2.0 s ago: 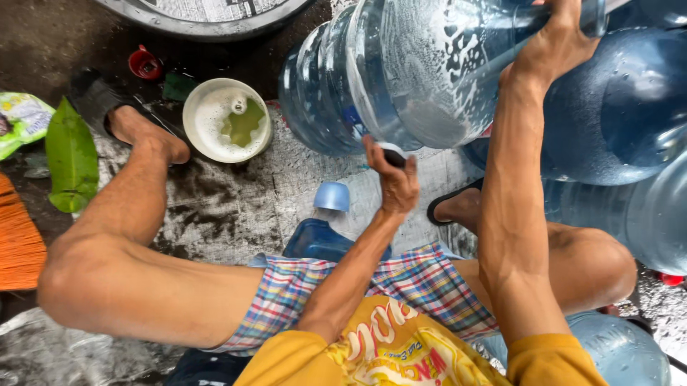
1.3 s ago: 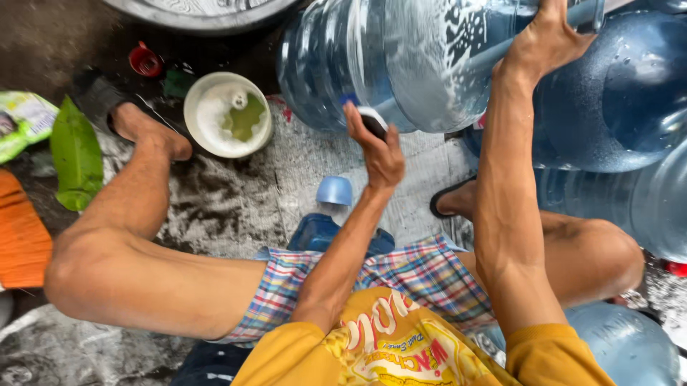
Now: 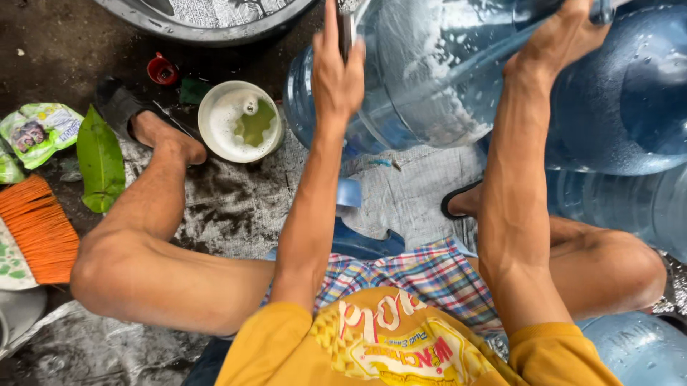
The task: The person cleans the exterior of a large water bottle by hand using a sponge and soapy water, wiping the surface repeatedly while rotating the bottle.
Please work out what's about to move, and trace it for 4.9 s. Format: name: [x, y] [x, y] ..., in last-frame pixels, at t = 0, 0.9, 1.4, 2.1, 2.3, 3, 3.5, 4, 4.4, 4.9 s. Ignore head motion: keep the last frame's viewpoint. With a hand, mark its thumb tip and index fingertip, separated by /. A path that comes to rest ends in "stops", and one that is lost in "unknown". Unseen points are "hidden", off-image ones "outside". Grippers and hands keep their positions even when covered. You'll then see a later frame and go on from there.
large clear blue soapy water bottle: [413, 70] [417, 77] [419, 81] [419, 80] [421, 79] [413, 77] [414, 67] [416, 74] [428, 76] [417, 85]
small dark scrub brush with white bristles: [347, 34] [381, 120] [253, 104] [337, 28] [353, 97] [388, 164] [387, 154] [321, 64] [316, 63] [328, 139]
left hand: [358, 45]/[324, 9] [391, 119]/[364, 85] [259, 114]/[248, 100] [345, 41]/[347, 12] [363, 95]/[345, 61] [402, 161]/[375, 149] [395, 146]/[367, 132] [335, 67]/[305, 39] [328, 75]/[305, 44] [338, 125]/[314, 98]

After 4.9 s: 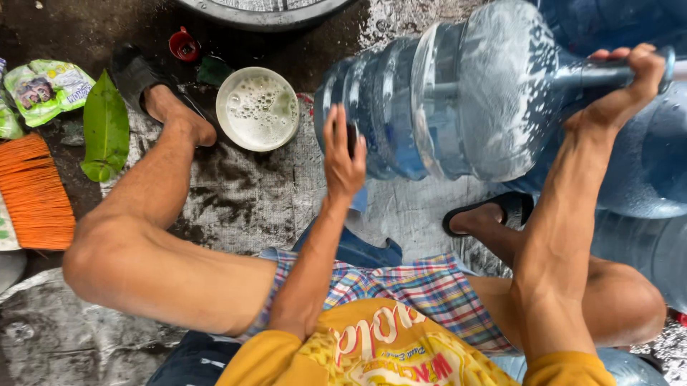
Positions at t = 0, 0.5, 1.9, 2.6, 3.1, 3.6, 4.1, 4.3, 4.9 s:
large clear blue soapy water bottle: [445, 99] [450, 93] hidden [411, 82] [411, 82] [410, 78] [417, 85] [432, 86] [441, 92]
small dark scrub brush with white bristles: [350, 139] [350, 143] [364, 134] [401, 136] [340, 110] [364, 133] [388, 132] [400, 135] [462, 175]
left hand: [362, 127]/[342, 97] [363, 134]/[339, 104] [376, 137]/[367, 101] [409, 138]/[409, 105] [359, 112]/[351, 86] [362, 134]/[345, 110] [396, 130]/[374, 88] [374, 116]/[381, 97] [428, 123]/[430, 92]

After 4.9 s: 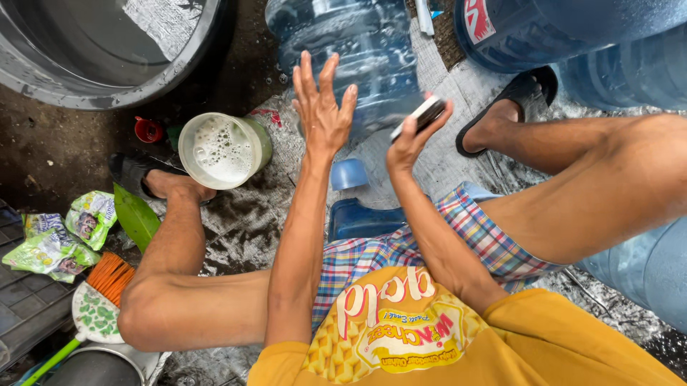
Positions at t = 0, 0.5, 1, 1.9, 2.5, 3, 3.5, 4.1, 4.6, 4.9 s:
large clear blue soapy water bottle: [343, 51] [338, 38] [345, 12] [337, 33] [340, 30] [345, 13] [339, 11] [330, 23] [329, 23] [330, 35]
small dark scrub brush with white bristles: [421, 116] [394, 118] [408, 108] [431, 107] [404, 118] [425, 108] [421, 105] [419, 81] [413, 94] [373, 138]
left hand: [351, 89]/[333, 58] [362, 86]/[358, 47] [391, 60]/[376, 22] [381, 51]/[358, 9] [378, 52]/[353, 7] [380, 54]/[357, 8] [378, 54]/[355, 8] [374, 54]/[349, 10] [347, 50]/[343, 16] [337, 50]/[338, 12]
right hand: [410, 120]/[445, 104] [382, 122]/[420, 90] [414, 112]/[441, 88] [419, 110]/[446, 91] [402, 120]/[428, 100] [435, 99]/[437, 95] [426, 110]/[450, 95] [412, 87]/[422, 56] [398, 100]/[422, 72] [370, 124]/[383, 97]

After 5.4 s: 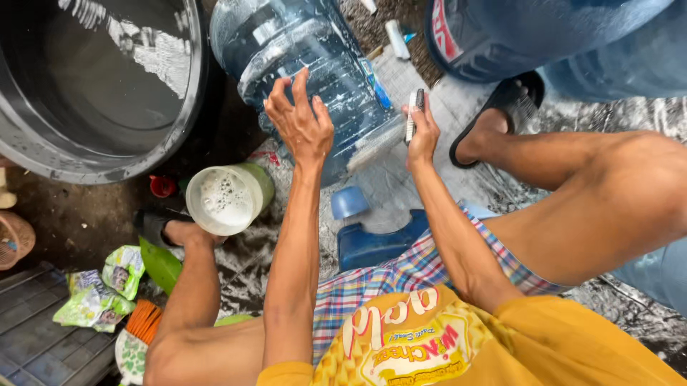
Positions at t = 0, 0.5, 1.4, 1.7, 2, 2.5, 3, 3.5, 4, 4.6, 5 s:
large clear blue soapy water bottle: [303, 75] [300, 66] [310, 58] [309, 56] [310, 44] [301, 64] [296, 74] [303, 73] stops
small dark scrub brush with white bristles: [414, 114] [407, 124] [422, 112] [407, 113] [427, 92] [405, 85] [381, 114] [403, 97] [341, 143] [414, 93] [407, 104]
left hand: [313, 91]/[304, 65] [310, 96]/[294, 67] [324, 70]/[297, 46] [327, 70]/[299, 46] [329, 71]/[301, 47] [322, 78]/[294, 54] [311, 84]/[285, 60] [315, 81]/[289, 58] [309, 85]/[286, 59] [304, 93]/[282, 66] [289, 101]/[265, 75]
right hand: [413, 105]/[419, 95] [407, 118]/[419, 109] [417, 110]/[433, 102] [417, 114]/[439, 99] [424, 99]/[437, 88] [395, 90]/[399, 65] [376, 111]/[386, 82] [388, 102]/[402, 77] [339, 144]/[346, 113] [411, 82]/[418, 68] [403, 93]/[411, 79]

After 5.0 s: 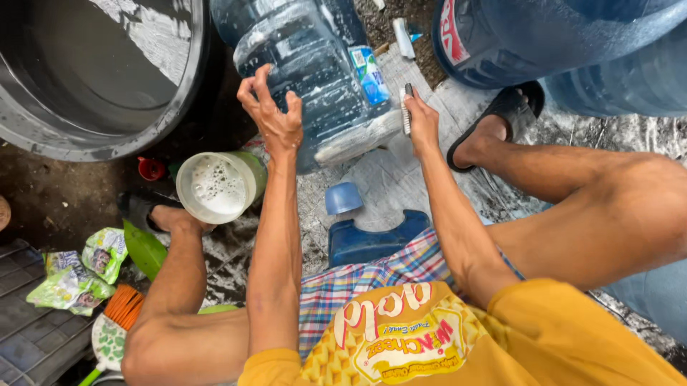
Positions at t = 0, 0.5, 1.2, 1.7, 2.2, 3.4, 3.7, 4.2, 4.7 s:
large clear blue soapy water bottle: [306, 66] [298, 67] [297, 74] [279, 97] [280, 86] [288, 85] [293, 72] [333, 60] [352, 48]
small dark scrub brush with white bristles: [407, 108] [404, 112] [392, 120] [308, 140] [264, 165] [256, 173] [287, 168] [282, 136] [275, 136]
left hand: [289, 99]/[266, 70] [289, 101]/[263, 74] [286, 100]/[260, 76] [323, 145]/[301, 122] [275, 164]/[253, 149] [271, 169]/[250, 167] [295, 163]/[267, 154] [291, 131]/[268, 112] [283, 141]/[257, 116]
right hand: [404, 98]/[412, 84] [399, 111]/[411, 92] [377, 120]/[393, 96] [341, 142]/[329, 112] [311, 119]/[300, 87] [316, 132]/[306, 100] [329, 130]/[321, 98] [377, 127]/[386, 90] [401, 125]/[406, 102]

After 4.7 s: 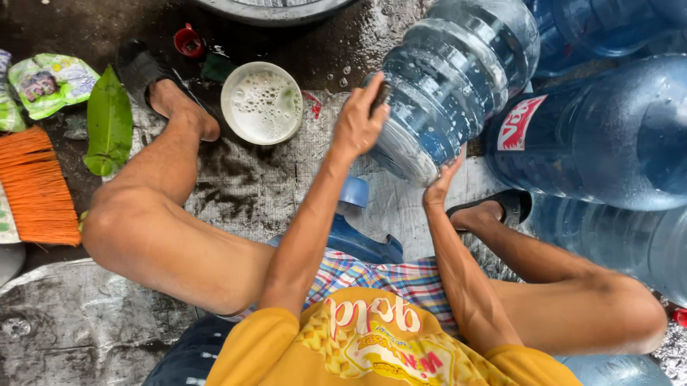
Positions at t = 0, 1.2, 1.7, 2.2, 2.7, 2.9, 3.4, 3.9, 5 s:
large clear blue soapy water bottle: [453, 84] [454, 83] [447, 90] [441, 85] [434, 84] [438, 82] [433, 86] [428, 84] [443, 81]
small dark scrub brush with white bristles: [379, 98] [402, 132] [342, 130] [361, 107] [334, 80] [368, 121] [358, 131] [323, 127] [385, 117]
left hand: [383, 106]/[379, 71] [403, 137]/[402, 105] [347, 118]/[343, 114] [370, 119]/[361, 82] [346, 85]/[331, 67] [374, 117]/[356, 86] [362, 125]/[337, 100] [334, 126]/[314, 122] [389, 125]/[387, 89]
right hand: [446, 163]/[459, 150] [433, 117]/[471, 87] [484, 132]/[483, 135] [446, 136]/[470, 125] [435, 113]/[448, 90] [408, 123]/[452, 92] [410, 131]/[458, 99] [410, 133]/[455, 100] [416, 129]/[464, 104]

